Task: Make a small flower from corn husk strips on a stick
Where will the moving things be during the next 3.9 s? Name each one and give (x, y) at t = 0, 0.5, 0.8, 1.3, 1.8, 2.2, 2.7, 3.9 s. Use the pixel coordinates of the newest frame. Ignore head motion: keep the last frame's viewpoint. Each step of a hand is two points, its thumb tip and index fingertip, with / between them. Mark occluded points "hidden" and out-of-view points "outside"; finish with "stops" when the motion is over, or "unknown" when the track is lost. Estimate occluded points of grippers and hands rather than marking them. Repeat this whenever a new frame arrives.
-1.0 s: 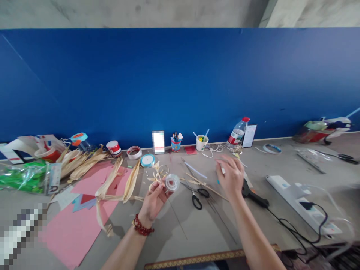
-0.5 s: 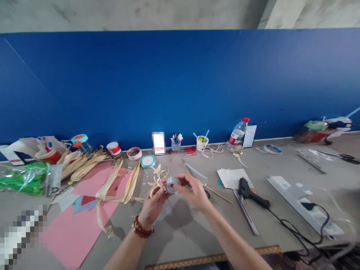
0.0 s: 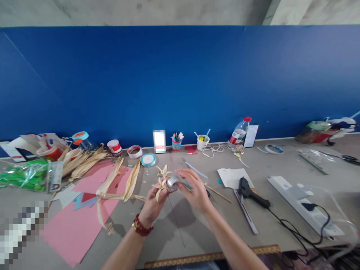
corn husk flower on a stick: (162, 181) (163, 181) (168, 184) (185, 181) (184, 184) (183, 177) (184, 171) (185, 173)
clear plastic spool: (172, 183) (172, 181) (172, 177) (173, 164) (169, 163) (168, 159) stops
left hand: (166, 190)/(166, 186) (166, 189)/(165, 185) (165, 189)/(168, 191) (171, 179)/(176, 179) (168, 178)/(174, 178) (169, 174)/(174, 173) stops
right hand: (179, 182)/(175, 174) (177, 182)/(173, 178) (177, 179)/(174, 178) (182, 167)/(182, 165) (180, 168)/(180, 164) (178, 165)/(176, 159) (174, 163)/(177, 161) (175, 163)/(177, 159)

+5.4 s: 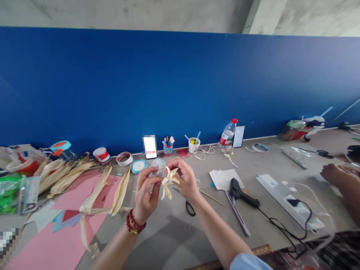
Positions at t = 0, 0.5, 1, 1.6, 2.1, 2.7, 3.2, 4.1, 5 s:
corn husk flower on a stick: (169, 180) (170, 179) (169, 186) (162, 190) (153, 183) (158, 182) (162, 179) (159, 178) (157, 181)
clear plastic spool: (159, 166) (165, 167) hidden hidden (155, 177) (164, 183) (167, 188) (168, 183) (166, 182)
left hand: (157, 181)/(160, 181) (161, 181)/(165, 181) (164, 187)/(168, 187) (156, 196)/(159, 195) (148, 187)/(151, 189) (158, 188)/(161, 188) (163, 185)/(163, 185) (162, 185)/(163, 181) (159, 187)/(161, 184)
right hand: (166, 171)/(167, 172) (172, 168)/(170, 169) (176, 173)/(176, 173) (167, 185)/(168, 179) (159, 174)/(163, 169) (172, 180)/(178, 181) (169, 183)/(169, 182) (172, 178)/(172, 178) (172, 179)/(178, 178)

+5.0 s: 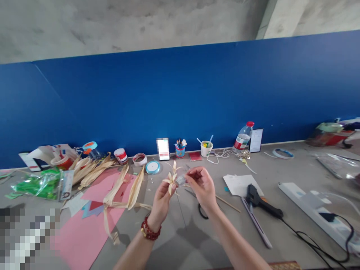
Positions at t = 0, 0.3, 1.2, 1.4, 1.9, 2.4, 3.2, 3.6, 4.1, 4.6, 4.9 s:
clear plastic spool: (181, 181) (179, 180) (181, 190) (179, 189) (176, 187) (176, 187) hidden hidden hidden hidden hidden
black-handled scissors: (200, 206) (200, 206) (200, 206) (200, 206) (204, 203) (213, 203) (194, 202) stops
left hand: (174, 184)/(175, 182) (174, 183)/(176, 181) (176, 189)/(175, 190) (173, 190)/(173, 193) (170, 189)/(171, 192) (171, 188)/(171, 191) (176, 191)/(176, 194) stops
right hand: (187, 177)/(192, 177) (187, 177)/(190, 176) (194, 182)/(191, 178) (201, 190)/(200, 191) (209, 207)/(209, 203) (215, 208)/(216, 204) (198, 212)/(201, 208) (198, 209)/(202, 208) (201, 206)/(204, 206) (195, 211)/(204, 208) (194, 209)/(205, 206)

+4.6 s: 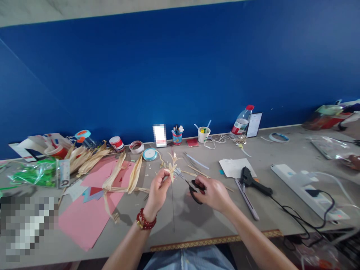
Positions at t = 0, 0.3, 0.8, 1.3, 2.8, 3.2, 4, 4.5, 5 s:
corn husk flower on a stick: (172, 167) (171, 167) (165, 168) (175, 171) (174, 162) (179, 162) (179, 158) (180, 153) (181, 161)
clear plastic spool: hidden hidden (170, 174) (175, 179) (184, 170) (187, 172) (181, 164) (182, 159) (174, 155)
black-handled scissors: (192, 185) (193, 184) (206, 175) (203, 185) (193, 187) (194, 187) (193, 193) stops
left hand: (171, 175)/(172, 178) (171, 175)/(172, 178) (165, 176)/(166, 180) (174, 180)/(173, 181) (179, 169)/(176, 171) (182, 170)/(180, 172) (180, 166)/(178, 168) (182, 161)/(179, 163) (183, 170)/(182, 172)
right hand: (191, 192)/(199, 189) (190, 191)/(201, 187) (204, 178)/(212, 178) (207, 190)/(207, 185) (193, 184)/(195, 184) (195, 183)/(194, 186) (201, 173)/(201, 175) (199, 174)/(199, 176) (188, 172)/(190, 174)

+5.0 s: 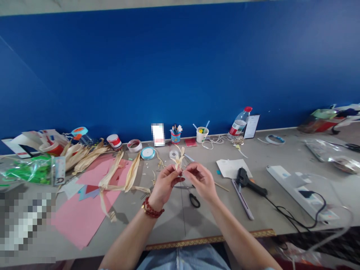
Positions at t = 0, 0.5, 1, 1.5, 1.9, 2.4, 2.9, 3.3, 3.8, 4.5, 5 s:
corn husk flower on a stick: (179, 160) (178, 162) (178, 160) (179, 160) (176, 161) (177, 164) (176, 166) (178, 166) (177, 165) (159, 162) (158, 162)
left hand: (180, 169)/(179, 171) (180, 171)/(178, 174) (178, 170)/(178, 172) (180, 170)/(179, 174) (179, 170)/(178, 174) (179, 174)/(179, 177) (178, 177)/(177, 180) (178, 178)/(179, 179) (179, 176)/(181, 178) (164, 172)/(164, 175) (163, 173)/(163, 177)
right hand: (186, 171)/(187, 173) (185, 172)/(189, 175) (185, 172)/(188, 174) (184, 170)/(188, 174) (184, 169)/(191, 165) (181, 170)/(190, 165) (180, 172)/(189, 165) (182, 170)/(191, 167) (181, 172)/(190, 166) (206, 174)/(206, 177) (198, 173)/(198, 176)

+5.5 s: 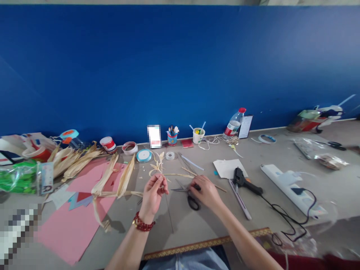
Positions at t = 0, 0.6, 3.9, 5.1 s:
right hand: (192, 185)/(193, 188) (186, 186)/(187, 187) outside (294, 150)/(291, 152)

